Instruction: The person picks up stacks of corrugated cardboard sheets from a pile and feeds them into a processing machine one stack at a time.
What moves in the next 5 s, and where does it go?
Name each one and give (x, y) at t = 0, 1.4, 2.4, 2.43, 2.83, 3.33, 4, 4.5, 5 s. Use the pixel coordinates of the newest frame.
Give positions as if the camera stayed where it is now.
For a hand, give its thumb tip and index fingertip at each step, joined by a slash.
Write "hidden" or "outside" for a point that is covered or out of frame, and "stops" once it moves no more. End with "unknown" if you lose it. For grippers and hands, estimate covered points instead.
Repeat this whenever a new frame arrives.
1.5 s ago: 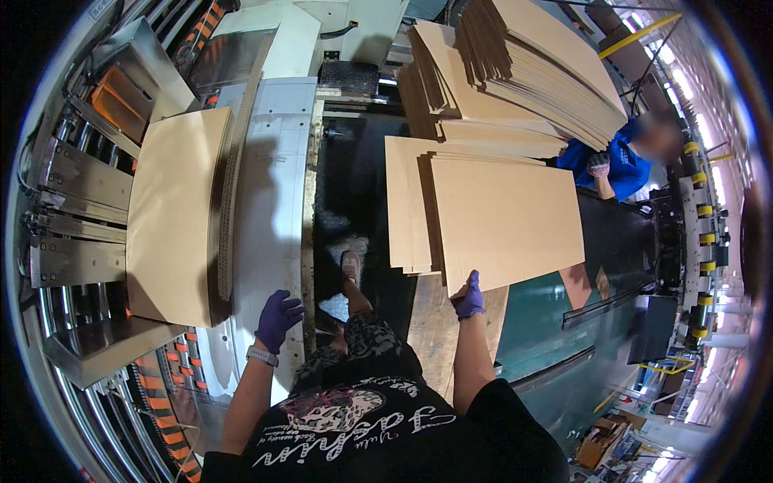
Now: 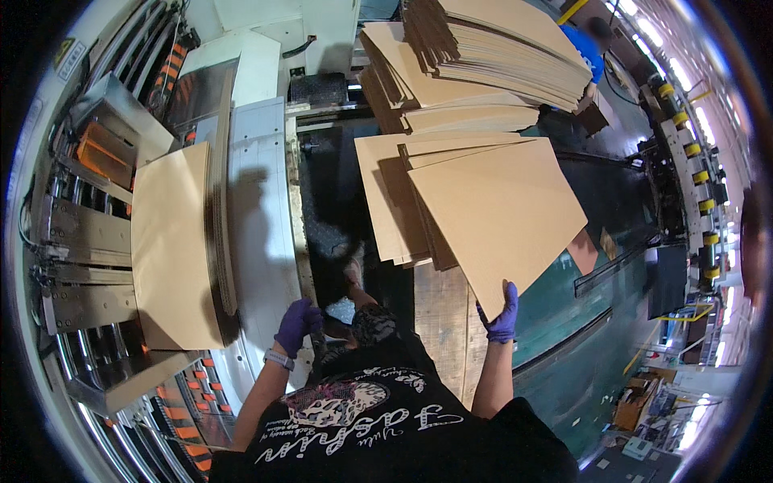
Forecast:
bundle of cardboard sheets: (221, 199) (196, 225) (192, 234) (191, 235) (191, 235) (184, 242) (189, 239) (192, 254) (167, 248)
thin bunch of cardboard sheets: (501, 217) (425, 223) (240, 260) (232, 254) (186, 219) (177, 215) (192, 194) (164, 229) (149, 234)
left hand: (303, 301)/(310, 301) (199, 276)/(185, 266) (201, 276)/(194, 274) (201, 276)/(195, 273) (202, 272)/(198, 274) (202, 277)/(177, 276) (198, 281)/(172, 275) (224, 301)/(194, 301) (196, 260)/(160, 246)
right hand: (509, 288)/(500, 277) (519, 300)/(519, 267) (320, 255)/(326, 235) (306, 243)/(316, 230) (219, 187)/(233, 185) (188, 169)/(205, 181) (219, 165)/(229, 170) (181, 161)/(195, 168) (197, 132)/(204, 128)

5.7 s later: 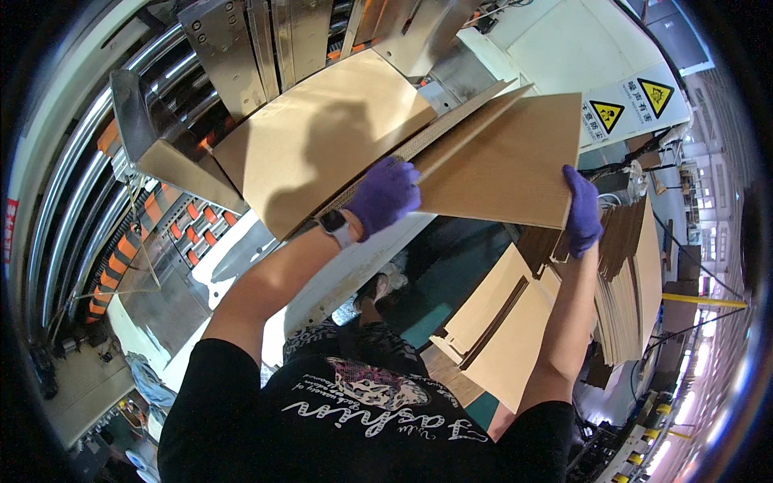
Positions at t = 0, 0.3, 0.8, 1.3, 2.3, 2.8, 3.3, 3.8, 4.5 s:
bundle of cardboard sheets: (405, 153) (403, 143) (391, 139) (361, 167) (379, 162) stops
thin bunch of cardboard sheets: (453, 142) (438, 129) (430, 130) (371, 176) (371, 176) (371, 176) (371, 176) (371, 176) (417, 150)
single cardboard sheet: (501, 163) (531, 179) (488, 204) (480, 201) (562, 236) (296, 56) (318, 95) (314, 128) (317, 140)
left hand: (405, 207)/(410, 199) (364, 179)/(378, 170) (370, 172)/(386, 159) (304, 193)/(288, 179) (442, 305)/(456, 260) (219, 168)/(226, 151) (221, 167)/(234, 152) (241, 160)/(253, 157) (301, 197)/(290, 173)
right hand: (568, 173)/(561, 173) (587, 202)/(578, 203) (535, 227)/(528, 228) (512, 228)/(506, 229) (623, 372)/(668, 357) (553, 255)/(528, 212) (516, 262)/(495, 237) (481, 242)/(466, 225) (410, 145)/(414, 157)

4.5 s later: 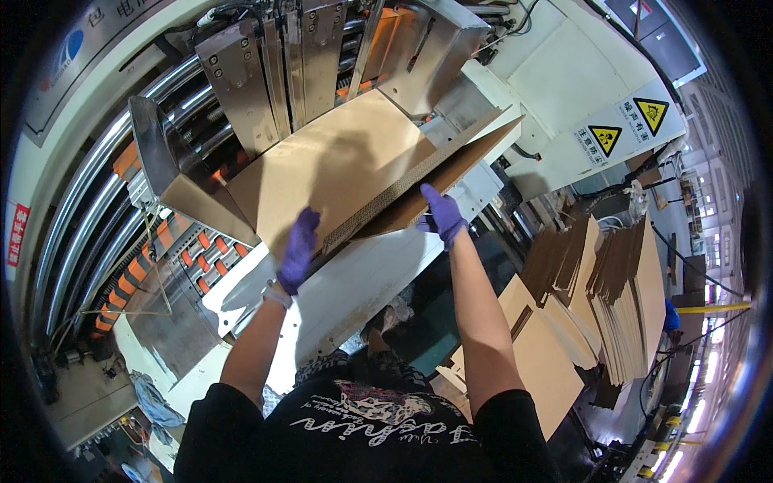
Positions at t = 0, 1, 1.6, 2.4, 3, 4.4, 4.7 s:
bundle of cardboard sheets: (393, 196) (394, 223) (404, 279) (368, 282) (416, 263) (341, 204) (334, 172)
thin bunch of cardboard sheets: (429, 191) (397, 236) (406, 296) (376, 299) (431, 276) hidden hidden
left hand: (319, 233)/(308, 209) (378, 268)/(354, 239) (362, 337)/(321, 303) (280, 357)/(249, 337) (287, 336)/(284, 322) (241, 253)/(236, 244) (259, 340)/(257, 335)
right hand: (422, 185)/(425, 196) (459, 189)/(439, 167) (440, 279)/(424, 244) (401, 296)/(392, 238) (540, 148)/(530, 144) (408, 224)/(401, 219) (377, 182)/(378, 188)

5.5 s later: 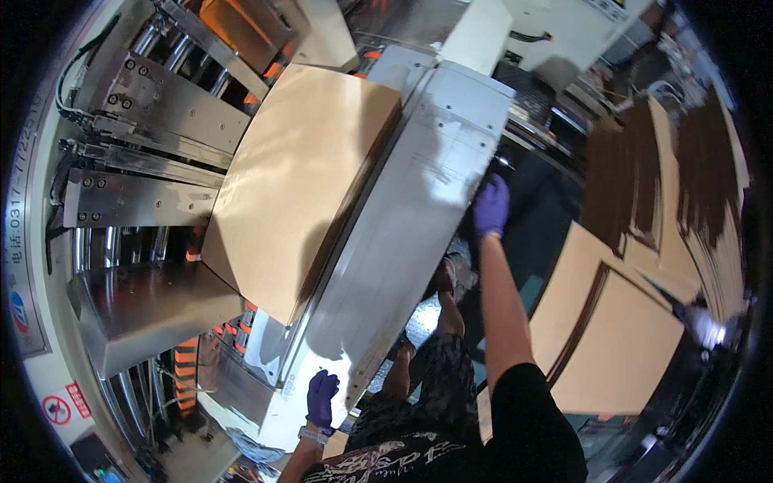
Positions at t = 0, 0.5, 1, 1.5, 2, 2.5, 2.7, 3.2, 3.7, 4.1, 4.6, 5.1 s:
stack of cardboard sheets: (616, 348) (616, 348) (616, 348) (616, 348) (616, 348) (616, 348) (616, 348) (617, 397) (637, 410) (643, 407) (632, 390) (634, 385)
left hand: (328, 381)/(327, 372) (415, 369)/(413, 365) (421, 365)/(416, 357) (425, 355)/(421, 346) (411, 355)/(411, 352) (417, 342)/(421, 331) (493, 355)/(499, 343) (569, 387)/(601, 379) (586, 427)/(632, 376) (609, 418)/(647, 365) (608, 422)/(651, 354) (597, 477)/(631, 428)
right hand: (484, 185)/(488, 175) (517, 175)/(510, 174) (520, 178)/(524, 170) (528, 174)/(526, 165) (519, 195)/(527, 195) (464, 380)/(461, 370) (545, 406)/(535, 400) (570, 452)/(580, 441) (634, 442)/(626, 424) (647, 443)/(647, 430) (670, 411)/(688, 397) (593, 391)/(589, 360)

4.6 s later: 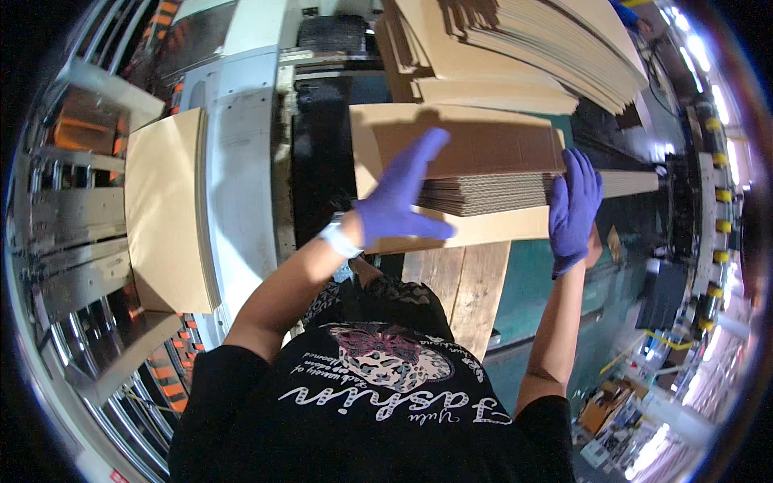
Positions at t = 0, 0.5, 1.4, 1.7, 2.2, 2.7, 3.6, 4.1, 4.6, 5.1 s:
stack of cardboard sheets: (507, 193) (485, 181) (196, 210) (173, 220) (171, 220) (165, 212) stops
thick stack of cardboard sheets: (459, 145) (459, 145) (459, 145) (459, 145) (459, 145) (459, 145) (470, 174) (470, 200) (390, 225) (257, 312)
left hand: (447, 226)/(437, 136) (411, 275)/(387, 197) (208, 344)/(212, 336) (278, 372)/(280, 365) (276, 373)/(280, 366) (269, 335)/(267, 325) (385, 193)/(394, 197) (368, 229)/(376, 230) (285, 276)/(294, 271) (242, 387)/(250, 374)
right hand: (559, 181)/(573, 153) (479, 223)/(451, 198) (209, 188)/(204, 195) (179, 207)/(182, 201) (181, 215)/(197, 212) (189, 222)/(202, 231) (465, 240)/(451, 252) (451, 264)/(443, 264) (463, 271)/(445, 258) (330, 279)/(325, 265)

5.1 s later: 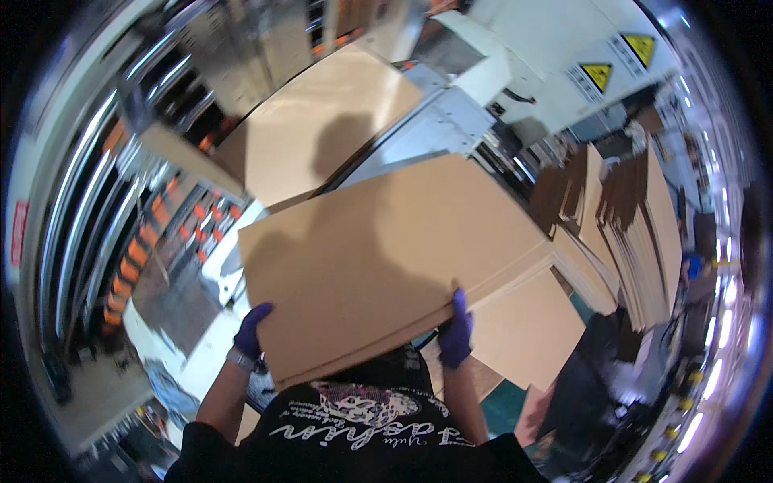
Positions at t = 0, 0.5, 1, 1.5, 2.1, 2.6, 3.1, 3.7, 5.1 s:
thick stack of cardboard sheets: (386, 266) (390, 218) (378, 205) (401, 192) (402, 189) (379, 192) (361, 188) (421, 156) (320, 121)
left hand: (268, 305)/(280, 303) (293, 272)/(325, 269) (277, 277)/(268, 259) (275, 267)/(273, 252) (269, 301)/(253, 293) (298, 229)/(279, 211) (316, 201)/(292, 187) (354, 242)/(330, 217) (259, 298)/(262, 293)
right hand: (461, 293)/(450, 283) (442, 139)/(447, 147) (438, 124)/(456, 120) (418, 124)/(426, 97) (416, 122)/(425, 95) (411, 122)/(416, 94) unknown

